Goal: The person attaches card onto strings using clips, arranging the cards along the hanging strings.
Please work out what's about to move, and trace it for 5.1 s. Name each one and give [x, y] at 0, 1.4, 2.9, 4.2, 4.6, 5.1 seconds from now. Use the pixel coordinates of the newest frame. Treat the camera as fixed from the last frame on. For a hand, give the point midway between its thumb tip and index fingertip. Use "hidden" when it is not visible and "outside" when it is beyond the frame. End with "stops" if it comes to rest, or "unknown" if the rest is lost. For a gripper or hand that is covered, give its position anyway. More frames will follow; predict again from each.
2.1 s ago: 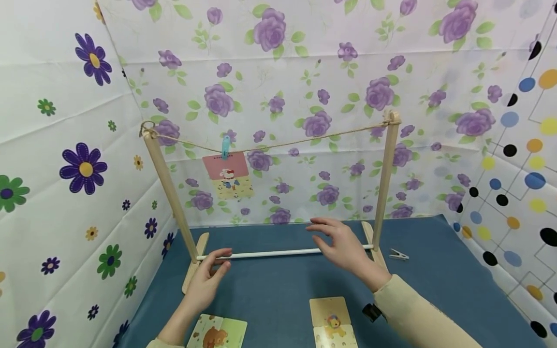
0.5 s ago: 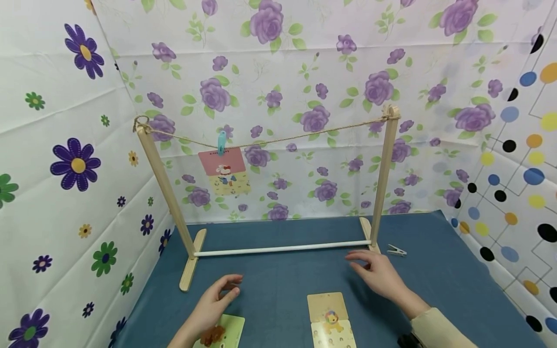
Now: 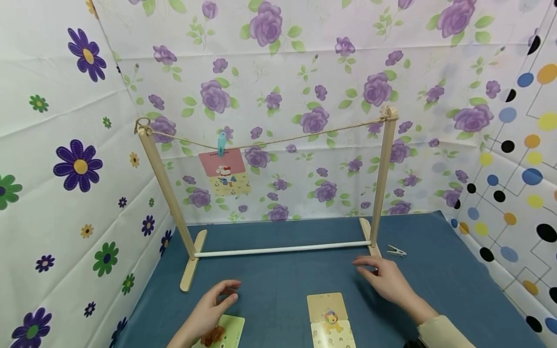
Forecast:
left hand: [237, 284] [229, 299] [230, 328] stops
right hand: [350, 262] [376, 273] [365, 281] stops

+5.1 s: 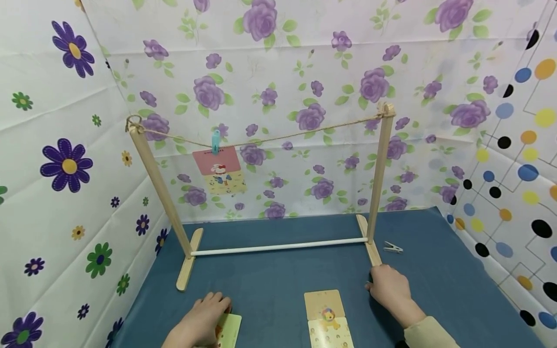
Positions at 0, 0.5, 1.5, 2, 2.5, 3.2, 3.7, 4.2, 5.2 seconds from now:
green bear card: [224, 333] [220, 331] [212, 331] [209, 324] [212, 315] [219, 300] [222, 294] [227, 293] [234, 288]
teal clothespin: hidden hidden [373, 278] [373, 278] [370, 281] [366, 280] [365, 275] [363, 275] [362, 271]
left hand: [224, 326] [221, 322] [212, 312] [212, 305] [212, 297] [212, 288] [213, 286] [217, 287] [224, 281]
right hand: [364, 282] [364, 281] [362, 278] [361, 276] [358, 271] stops

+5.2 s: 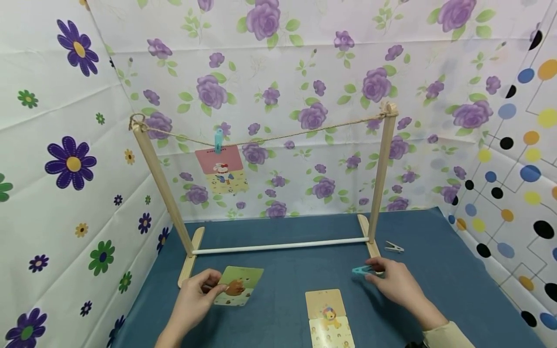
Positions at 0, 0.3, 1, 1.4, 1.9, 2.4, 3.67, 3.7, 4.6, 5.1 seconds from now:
green bear card: [237, 286] [241, 283] [247, 282] [248, 280] [252, 278] [258, 273] [271, 239] [271, 238] [276, 199] [276, 190]
teal clothespin: [363, 271] [362, 268] [361, 261] [361, 249] [363, 230] [358, 216] [347, 197] [346, 196] [329, 164] [321, 149]
left hand: [226, 279] [228, 276] [234, 275] [235, 274] [238, 272] [244, 267] [255, 234] [255, 233] [259, 197] [259, 188]
right hand: [359, 267] [360, 265] [360, 257] [362, 246] [365, 230] [362, 215] [351, 194] [351, 193] [335, 160] [326, 146]

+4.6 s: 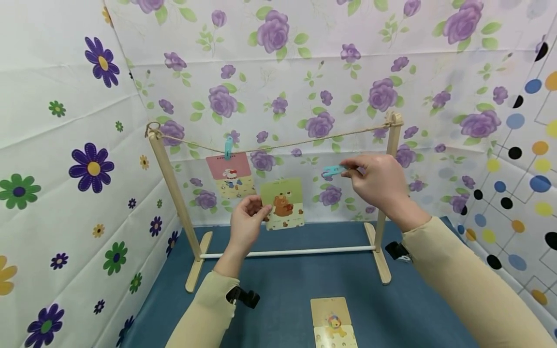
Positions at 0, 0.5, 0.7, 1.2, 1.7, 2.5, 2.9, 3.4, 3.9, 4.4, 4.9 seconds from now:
green bear card: [283, 204] [283, 195] [283, 191] [283, 186] stops
teal clothespin: [334, 171] [327, 156] [324, 149] [311, 138] [299, 139] [293, 148] [292, 153] [290, 157] stops
left hand: [266, 203] [267, 194] [266, 190] [267, 185] stops
right hand: [341, 167] [332, 153] [326, 146] [312, 136] [299, 137] [294, 146] [293, 150] [291, 153] [290, 154] stops

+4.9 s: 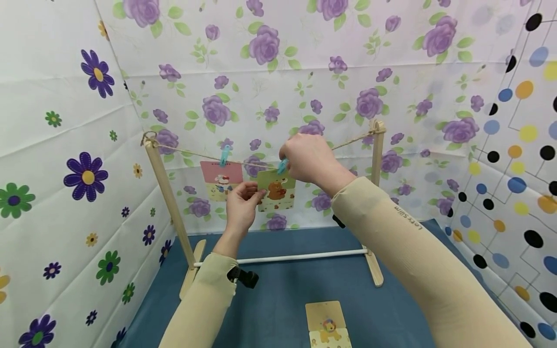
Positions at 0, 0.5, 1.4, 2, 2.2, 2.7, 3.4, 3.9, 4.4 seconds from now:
green bear card: [276, 189] [280, 187] [285, 182] stops
teal clothespin: [283, 166] [280, 155] stops
left hand: [261, 187] [260, 186] [254, 197] [259, 204] [262, 208] [265, 216] [273, 237] [284, 252] [294, 267]
right hand: [282, 163] [278, 156] [297, 166] [303, 176] [307, 180] [317, 196] [333, 221] [345, 225] [355, 235]

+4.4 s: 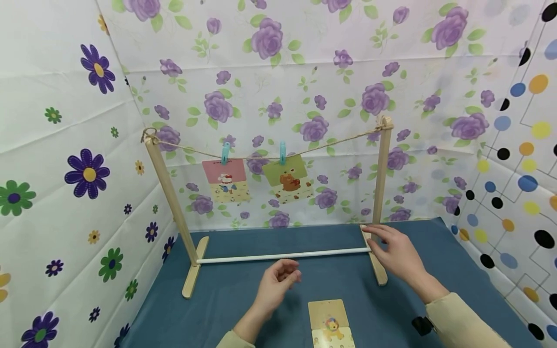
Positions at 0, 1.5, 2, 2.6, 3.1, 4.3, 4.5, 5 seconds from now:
left hand: [296, 265] [321, 290] [328, 303] [332, 314] [328, 314] stops
right hand: [359, 233] [386, 250] stops

